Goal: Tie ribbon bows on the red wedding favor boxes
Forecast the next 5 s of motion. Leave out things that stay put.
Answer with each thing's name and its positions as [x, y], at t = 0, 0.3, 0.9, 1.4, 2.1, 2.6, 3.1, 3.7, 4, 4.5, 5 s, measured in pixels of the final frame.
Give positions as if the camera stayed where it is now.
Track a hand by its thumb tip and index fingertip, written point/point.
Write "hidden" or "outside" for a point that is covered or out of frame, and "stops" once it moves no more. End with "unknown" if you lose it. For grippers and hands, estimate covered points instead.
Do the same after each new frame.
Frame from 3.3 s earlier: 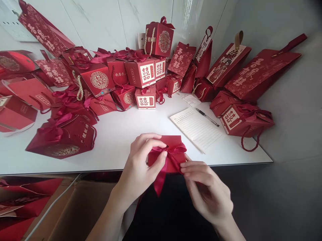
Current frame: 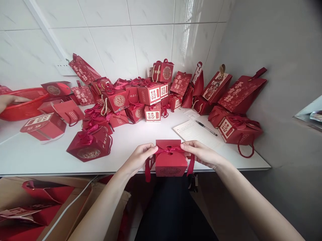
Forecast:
red satin ribbon: [169, 149] [170, 148] [174, 150] [172, 148] [170, 149] [169, 147] [169, 143] [170, 143] [171, 145] [173, 144] [173, 144]
left hand: [159, 146]/[151, 156] [159, 147]/[151, 156] [161, 148]/[155, 156] [163, 148]/[156, 156] [159, 156]/[161, 151] [157, 149]/[163, 149] [169, 143]/[175, 145] [167, 140]/[167, 141] [169, 150]/[173, 147] [172, 144]/[176, 150] [170, 143]/[173, 153]
right hand: [178, 146]/[185, 154] [181, 146]/[188, 152] [189, 151]/[194, 157] [178, 149]/[174, 150] [175, 144]/[169, 146] [174, 142]/[175, 138] [172, 143]/[169, 138] [172, 143]/[176, 138] [174, 145]/[177, 141] [177, 144]/[176, 146] [178, 150]/[177, 150]

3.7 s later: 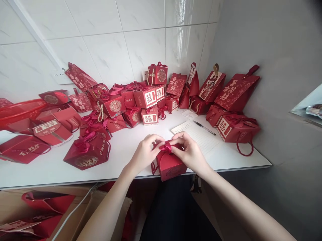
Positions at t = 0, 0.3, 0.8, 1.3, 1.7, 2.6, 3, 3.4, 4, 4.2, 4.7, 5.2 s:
red satin ribbon: [167, 147] [168, 148] [170, 148] [170, 148] [172, 148] [173, 153] [173, 155] [173, 154] [172, 155] [172, 155] [175, 156] [178, 155]
left hand: [163, 144]/[164, 144] [166, 154]/[170, 151] [168, 148]/[173, 153] [167, 147]/[171, 157] [167, 147]/[170, 158] [165, 153]/[167, 156] [163, 158]/[166, 161] [165, 159]/[166, 163] [159, 155]/[160, 163] [158, 155]/[158, 163] [168, 153]/[169, 149] [175, 156]/[172, 159]
right hand: [168, 146]/[173, 141] [170, 148]/[174, 144] [174, 147]/[173, 149] [175, 154]/[173, 154] [175, 153]/[174, 154] [188, 152]/[182, 155] [191, 153]/[184, 157] [183, 159]/[186, 160] [180, 156]/[186, 162] [183, 154]/[188, 160] [181, 159]/[192, 169] [181, 161]/[191, 169]

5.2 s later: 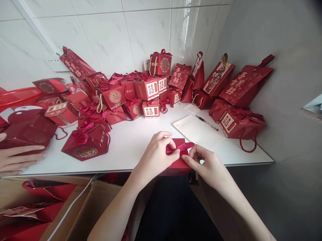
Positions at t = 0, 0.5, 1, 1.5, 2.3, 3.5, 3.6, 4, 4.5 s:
red satin ribbon: [180, 149] [178, 148] [172, 148] [173, 149] [174, 152] [180, 151] stops
left hand: [177, 150]/[174, 153] [170, 146]/[178, 145] [158, 141]/[155, 149] [160, 149]/[153, 158] [159, 148]/[163, 146] [175, 151]/[174, 155] stops
right hand: [183, 155]/[193, 163] [183, 154]/[192, 162] [182, 151]/[192, 161] [186, 148]/[196, 158] [190, 158]/[188, 151] [172, 131]/[178, 136] [172, 130]/[178, 135] [171, 129]/[172, 129] [160, 136]/[170, 141]

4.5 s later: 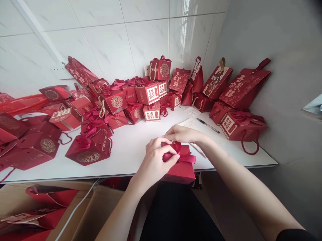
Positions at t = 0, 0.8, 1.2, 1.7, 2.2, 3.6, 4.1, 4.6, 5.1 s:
left hand: [176, 155]/[175, 159] [176, 154]/[176, 158] [176, 154]/[176, 158] [169, 149]/[169, 146] [168, 152]/[163, 161] [176, 156]/[182, 158] [177, 156]/[179, 158] [177, 152]/[176, 159] [176, 152]/[182, 144]
right hand: [162, 140]/[172, 144] [165, 139]/[163, 141] [163, 134]/[164, 137] [191, 133]/[193, 143] [180, 164]/[191, 171] [191, 168]/[186, 168] [179, 138]/[179, 142] [173, 139]/[178, 144] [189, 135]/[193, 146]

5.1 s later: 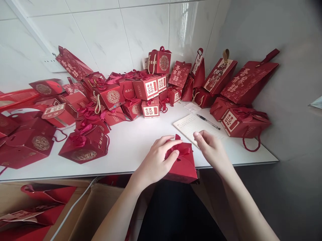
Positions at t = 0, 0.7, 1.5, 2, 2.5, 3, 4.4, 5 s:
red wedding favor box: [181, 164] [178, 163] [176, 162] [175, 161] [173, 155] [172, 157] [172, 156] [176, 163]
red satin ribbon: [180, 148] [176, 151] [178, 155] [179, 155] [176, 144] [171, 146] [173, 148] [177, 156]
left hand: [176, 150]/[182, 142] [167, 150]/[160, 159] [161, 150]/[157, 161] [171, 142]/[172, 141] [131, 133]/[129, 137] [117, 134]/[114, 140] [156, 142]/[149, 148] [164, 158]/[146, 165]
right hand: [189, 132]/[193, 143] [181, 146]/[190, 159] [190, 148]/[197, 162] [189, 176]/[201, 199] [231, 140]/[233, 153] [251, 113]/[249, 123] [241, 146]/[239, 146] [222, 134]/[231, 131]

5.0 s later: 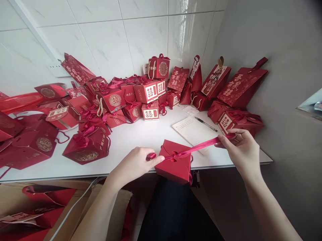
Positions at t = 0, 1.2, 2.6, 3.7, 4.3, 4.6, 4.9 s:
red wedding favor box: [175, 162] [170, 157] [170, 156] [170, 147] stops
red satin ribbon: [176, 155] [170, 149] [169, 150] [169, 146] [171, 145] [166, 144] [164, 146]
left hand: [163, 157]/[146, 164] [152, 159]/[150, 158] [156, 148]/[148, 157] [156, 142]/[150, 156] [161, 143]/[153, 155] [162, 143]/[157, 151] [160, 151]/[166, 148]
right hand: [218, 135]/[226, 133] [177, 146]/[186, 153] [184, 150]/[189, 153] [181, 141]/[188, 150] [179, 145]/[171, 145] [173, 143]/[165, 143] [176, 143]/[166, 142]

